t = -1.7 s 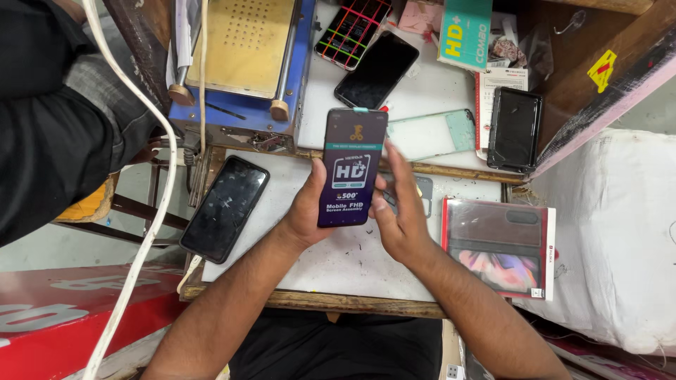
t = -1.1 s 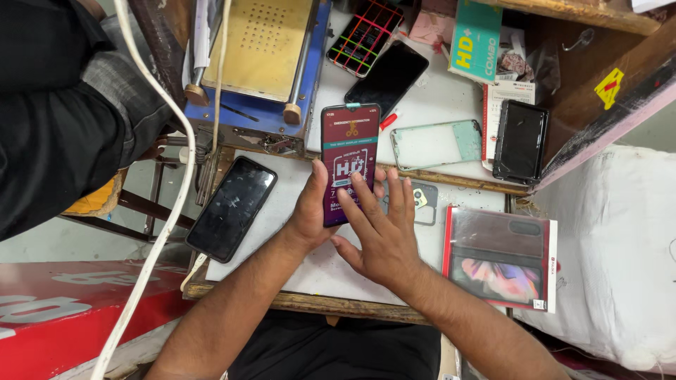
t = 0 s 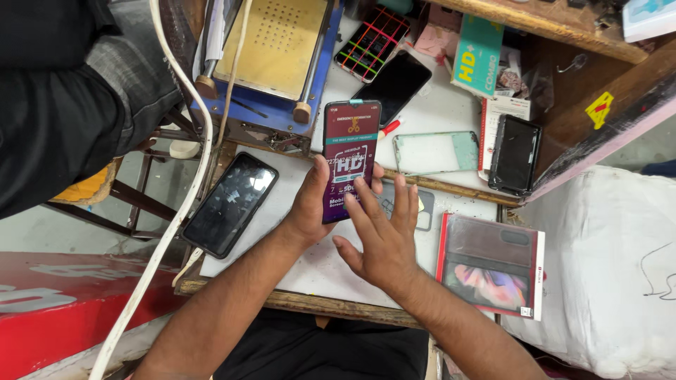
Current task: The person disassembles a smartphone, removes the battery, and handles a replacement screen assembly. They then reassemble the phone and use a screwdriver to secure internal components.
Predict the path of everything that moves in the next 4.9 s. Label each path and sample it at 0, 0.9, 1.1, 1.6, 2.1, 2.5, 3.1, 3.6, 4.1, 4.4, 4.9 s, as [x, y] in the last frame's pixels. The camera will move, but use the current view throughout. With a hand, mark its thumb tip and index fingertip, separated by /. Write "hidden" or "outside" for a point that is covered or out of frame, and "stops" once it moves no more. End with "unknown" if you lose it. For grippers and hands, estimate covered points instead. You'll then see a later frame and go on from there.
smartphone with exposed battery: [350, 160] [352, 164] [360, 172] [363, 173] [381, 191] [366, 173] [354, 164] [384, 188] [335, 153] [379, 182] [343, 157]
orange-backed replacement screen: [350, 160] [352, 164] [360, 172] [363, 173] [381, 191] [366, 173] [354, 164] [384, 188] [335, 153] [379, 182] [343, 157]
left hand: [313, 157]/[369, 155] [314, 153]/[376, 163] [324, 160]/[382, 169] [328, 164]/[385, 173] [354, 179]/[398, 195] [331, 160]/[384, 169] [319, 154]/[376, 163] [364, 190]/[395, 185] [297, 157]/[357, 152] [355, 191]/[387, 178] [306, 156]/[361, 151]
right hand: [334, 235]/[348, 195] [360, 224]/[393, 169] [348, 231]/[395, 171] [351, 230]/[395, 169] [409, 200]/[421, 165] [394, 212]/[383, 189] [350, 231]/[344, 204] [380, 204]/[399, 164] [335, 246]/[332, 208] [373, 216]/[386, 177] [348, 232]/[339, 204]

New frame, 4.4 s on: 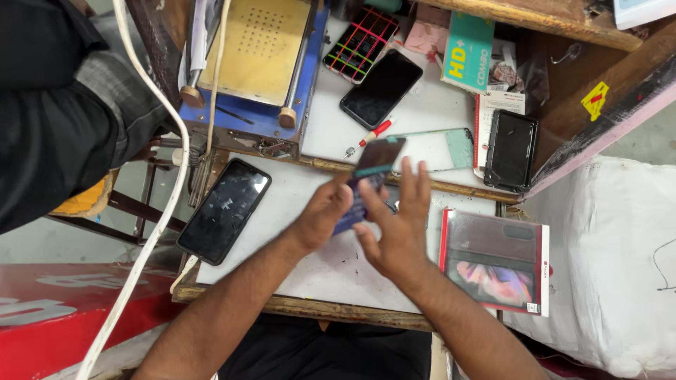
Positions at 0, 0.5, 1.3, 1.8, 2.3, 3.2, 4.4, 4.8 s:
smartphone with exposed battery: [367, 182] [328, 158] [363, 186] [357, 185] [346, 178] [336, 172] [334, 162] [334, 160]
orange-backed replacement screen: [367, 182] [328, 158] [363, 186] [357, 185] [346, 178] [336, 172] [334, 162] [334, 160]
teal HD+ Combo card: [468, 52] [468, 52] [468, 52] [468, 52] [468, 52] [468, 52] [473, 31] [474, 64]
left hand: [341, 192]/[376, 177] [288, 158]/[346, 151] [326, 180]/[383, 186] [322, 178]/[378, 185] [313, 164]/[365, 166] [310, 153]/[360, 149] [303, 150]/[355, 143] [301, 150]/[353, 144]
right hand: [364, 216]/[373, 176] [338, 233]/[328, 205] [363, 219]/[411, 161] [358, 224]/[403, 160] [392, 197]/[398, 158] [384, 181]/[390, 149] [461, 72]/[455, 13] [510, 85]/[518, 58]

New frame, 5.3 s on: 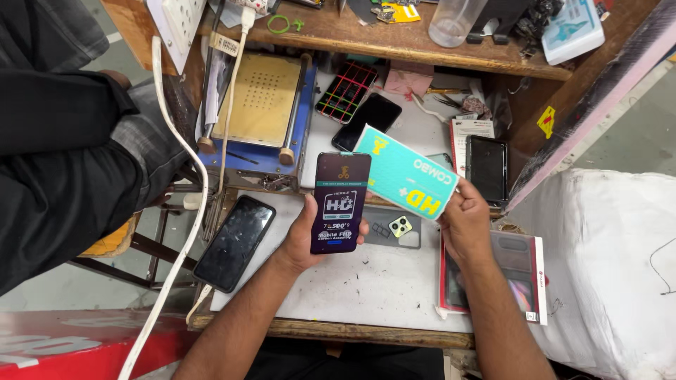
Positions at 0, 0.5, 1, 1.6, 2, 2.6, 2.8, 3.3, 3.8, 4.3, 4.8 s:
smartphone with exposed battery: [339, 203] [337, 202] [335, 198] [407, 239] [406, 260] outside outside outside outside outside outside
orange-backed replacement screen: [339, 203] [337, 202] [335, 198] hidden hidden [401, 313] [398, 319] [396, 324] stops
teal HD+ Combo card: [407, 174] [395, 188] [423, 149] [416, 143] stops
left hand: [305, 193]/[359, 192] [302, 195]/[356, 199] [300, 194]/[352, 178] [409, 279]/[397, 221] [414, 303]/[388, 245] outside/[348, 354] outside/[342, 363] outside/[323, 343] outside/[328, 364] outside/[304, 361] outside/[291, 376]
right hand: [443, 189]/[441, 175] [425, 200]/[418, 197] [455, 183]/[448, 181] [441, 246]/[413, 209] [452, 269]/[414, 228] [482, 321]/[434, 261] [477, 326]/[430, 266] [470, 327]/[420, 271] [469, 333]/[418, 273] [469, 333]/[406, 277] [469, 335]/[407, 280]

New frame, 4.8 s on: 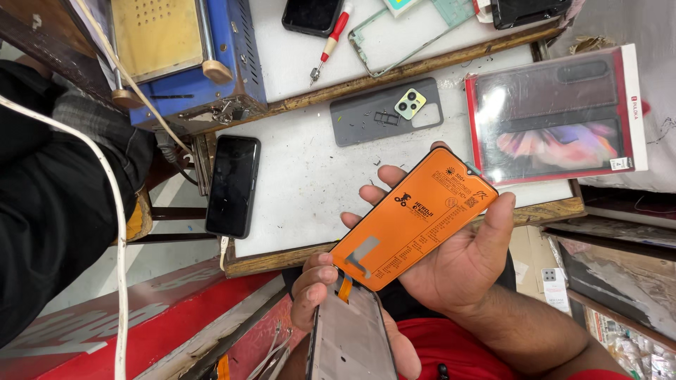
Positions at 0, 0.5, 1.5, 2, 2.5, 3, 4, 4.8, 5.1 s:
left hand: [327, 309]/[320, 289] [328, 310]/[319, 289] [330, 319]/[318, 294] [327, 326]/[321, 299] stops
right hand: [516, 200]/[417, 157] [513, 201]/[413, 161] [514, 201]/[412, 161] [518, 207]/[424, 159] [519, 209]/[422, 162] stops

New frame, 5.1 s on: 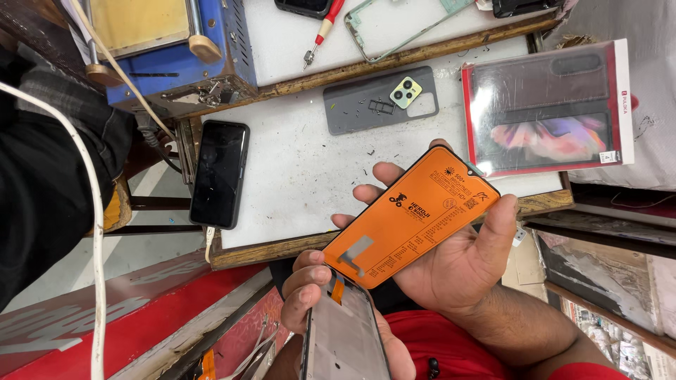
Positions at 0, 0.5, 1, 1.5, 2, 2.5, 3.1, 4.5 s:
smartphone with exposed battery: [343, 335] [343, 334] [345, 333] [344, 332] [342, 333] [344, 330] [346, 330] [411, 186]
left hand: [323, 317]/[314, 292] [322, 318]/[315, 291] [323, 314]/[317, 290] [321, 314]/[316, 288] [318, 314]/[314, 290] [323, 313]/[317, 289] [322, 306]/[316, 284] [392, 206]/[366, 162]
right hand: [519, 203]/[418, 155] [518, 204]/[417, 156] [518, 204]/[418, 156] [514, 202]/[414, 156] [513, 203]/[413, 156] [515, 200]/[414, 155] [518, 199]/[417, 154] [421, 181]/[419, 119]

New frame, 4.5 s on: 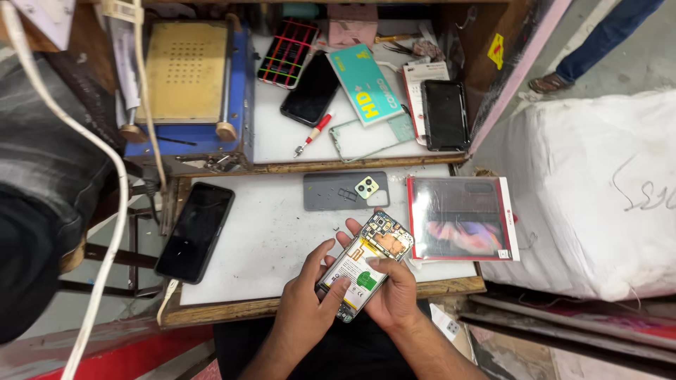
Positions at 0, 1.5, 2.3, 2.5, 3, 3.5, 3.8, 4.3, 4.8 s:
smartphone with exposed battery: [364, 265] [375, 258] [375, 265] [374, 265] [376, 264] [376, 262] [376, 263] [375, 261] [380, 257]
mint green phone midframe: [373, 137] [369, 140] [318, 231] [321, 233] [312, 223] [292, 226] [356, 248] [360, 243] [379, 254]
left hand: [348, 281]/[330, 242] [327, 172]/[331, 161] [276, 247]/[275, 231] [309, 272]/[289, 224] [313, 270]/[298, 221] [293, 263]/[275, 214] [351, 293]/[330, 238] [350, 277]/[346, 233] [375, 283]/[353, 241]
right hand: [373, 260]/[374, 213] [389, 247]/[379, 217] [411, 237]/[371, 221] [406, 234]/[366, 219] [412, 234]/[374, 218] [399, 241]/[374, 223] [404, 232]/[378, 213] [407, 231]/[372, 212] [418, 234]/[380, 209]

